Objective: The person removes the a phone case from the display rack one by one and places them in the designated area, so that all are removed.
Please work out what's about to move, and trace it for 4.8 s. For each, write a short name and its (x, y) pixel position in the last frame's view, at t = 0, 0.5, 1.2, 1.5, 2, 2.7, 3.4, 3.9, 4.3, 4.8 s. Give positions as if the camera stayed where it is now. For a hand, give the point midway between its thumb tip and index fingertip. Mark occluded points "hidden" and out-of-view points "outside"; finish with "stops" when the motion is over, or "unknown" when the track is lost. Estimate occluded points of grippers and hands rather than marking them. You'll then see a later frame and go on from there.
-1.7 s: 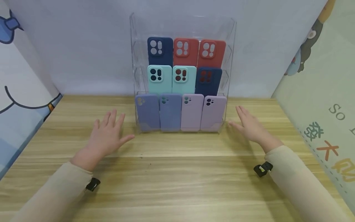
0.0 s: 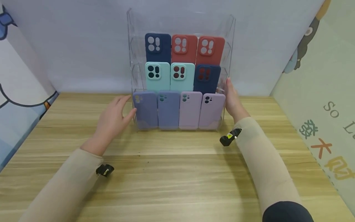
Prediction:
periwinkle purple phone case: (146, 110) (147, 111) (147, 112) (147, 112) (147, 108) (139, 99) (141, 113) (135, 119) (131, 122) (126, 125)
left hand: (134, 102) (135, 99) (138, 108) (140, 110) (139, 105) (132, 98) (133, 105) (126, 110) (122, 113) (117, 115)

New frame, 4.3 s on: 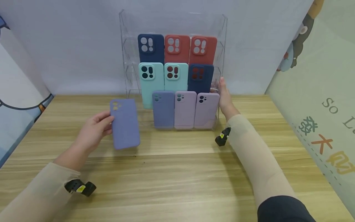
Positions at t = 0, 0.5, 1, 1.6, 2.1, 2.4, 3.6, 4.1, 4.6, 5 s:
periwinkle purple phone case: (125, 124) (120, 127) (112, 130) (98, 135) (91, 139) (88, 141) (77, 149) (76, 152) (73, 154) (69, 156)
left hand: (116, 114) (111, 117) (104, 118) (91, 122) (85, 126) (83, 127) (73, 135) (73, 137) (70, 140) (67, 140)

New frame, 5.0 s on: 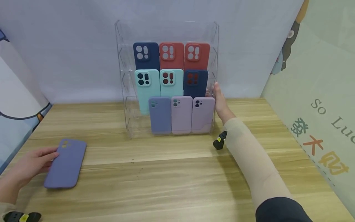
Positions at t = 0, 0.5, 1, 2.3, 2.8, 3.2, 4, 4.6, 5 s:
left hand: (64, 148) (61, 148) (61, 148) (59, 152) (66, 143) (82, 137) (109, 126) (120, 124) (131, 121)

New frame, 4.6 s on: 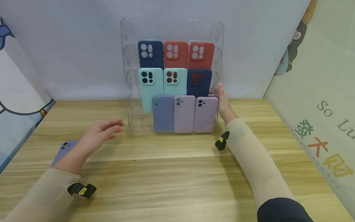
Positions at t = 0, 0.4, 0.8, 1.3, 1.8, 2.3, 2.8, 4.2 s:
periwinkle purple phone case: (164, 113) (164, 113) (164, 113) (164, 113) (163, 114) (164, 115) (162, 114) (155, 132)
left hand: (123, 122) (134, 119) (144, 117) (150, 113) (153, 114) (155, 113) (153, 112) (146, 125)

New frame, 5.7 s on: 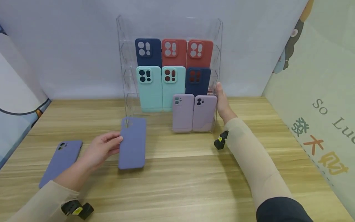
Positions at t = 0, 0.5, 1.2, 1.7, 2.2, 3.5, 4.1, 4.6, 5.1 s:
periwinkle purple phone case: (133, 143) (123, 147) (109, 151) (102, 155) (98, 158) (87, 162) (85, 163) (89, 164) (89, 164)
left hand: (123, 133) (114, 138) (102, 141) (98, 144) (91, 146) (82, 150) (79, 149) (77, 148) (83, 145)

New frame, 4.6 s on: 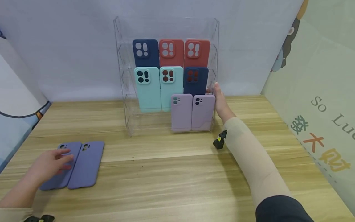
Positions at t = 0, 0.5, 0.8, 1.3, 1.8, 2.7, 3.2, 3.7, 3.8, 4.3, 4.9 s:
lilac pink phone case: (181, 113) (181, 113) (181, 113) (181, 113) (181, 113) (181, 113) (181, 113) (182, 113) (181, 113) (173, 109) (167, 123)
left hand: (76, 150) (82, 146) (98, 135) (130, 125) (157, 120) (166, 112) (170, 110) (172, 112) (172, 112) (165, 110) (158, 121)

